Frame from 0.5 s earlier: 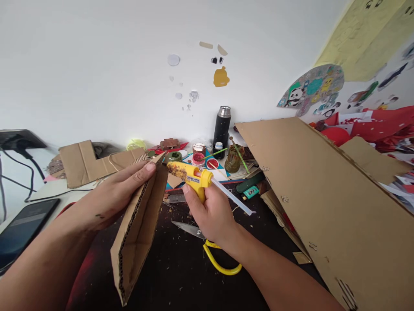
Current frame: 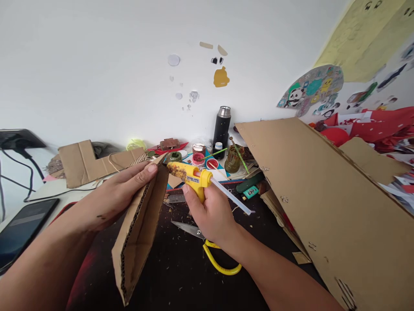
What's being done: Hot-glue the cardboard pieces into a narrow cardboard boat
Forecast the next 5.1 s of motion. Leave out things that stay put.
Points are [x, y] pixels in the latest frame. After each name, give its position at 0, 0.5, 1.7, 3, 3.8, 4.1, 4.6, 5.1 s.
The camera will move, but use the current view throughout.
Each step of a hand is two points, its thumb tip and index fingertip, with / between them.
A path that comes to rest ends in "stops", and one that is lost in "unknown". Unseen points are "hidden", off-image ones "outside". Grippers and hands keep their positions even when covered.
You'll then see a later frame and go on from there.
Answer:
yellow hot glue gun: [195, 178] [195, 178] [198, 175] [200, 174] [202, 172] [202, 172] [201, 173] [199, 174]
right hand: [184, 186]/[188, 195] [184, 186]/[190, 195] [186, 184]/[194, 198] [189, 181]/[198, 196] [190, 180]/[199, 194] [191, 179]/[199, 195] [190, 180]/[194, 192] [188, 183]/[197, 198]

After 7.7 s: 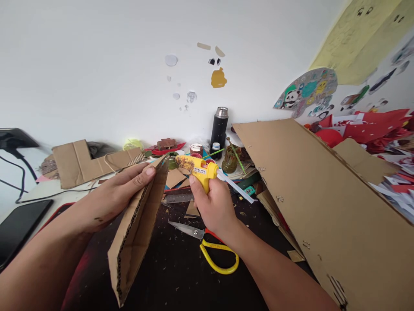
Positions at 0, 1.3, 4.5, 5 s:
narrow cardboard boat: [137, 225] [139, 225] hidden [149, 239]
yellow hot glue gun: [201, 170] [193, 175] [148, 253] [148, 253]
right hand: [190, 177]/[191, 190] [183, 185]/[190, 198] [167, 198]/[172, 208] [185, 176]/[186, 183]

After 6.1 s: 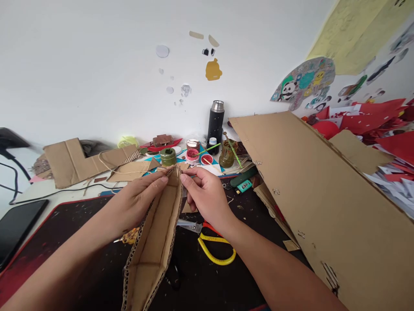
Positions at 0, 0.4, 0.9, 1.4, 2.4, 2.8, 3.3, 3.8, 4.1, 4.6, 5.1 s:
narrow cardboard boat: [155, 238] [161, 237] [167, 235] [172, 237] [177, 237] [176, 237] stops
left hand: [169, 177]/[173, 173] [171, 174]/[170, 167] [174, 175]/[173, 172] [175, 176]/[173, 176] [173, 178]/[173, 180] [173, 178]/[173, 181] [173, 179]/[174, 180] [175, 177]/[176, 179] [177, 177]/[176, 177] [176, 177]/[176, 176] [174, 178]/[175, 180]

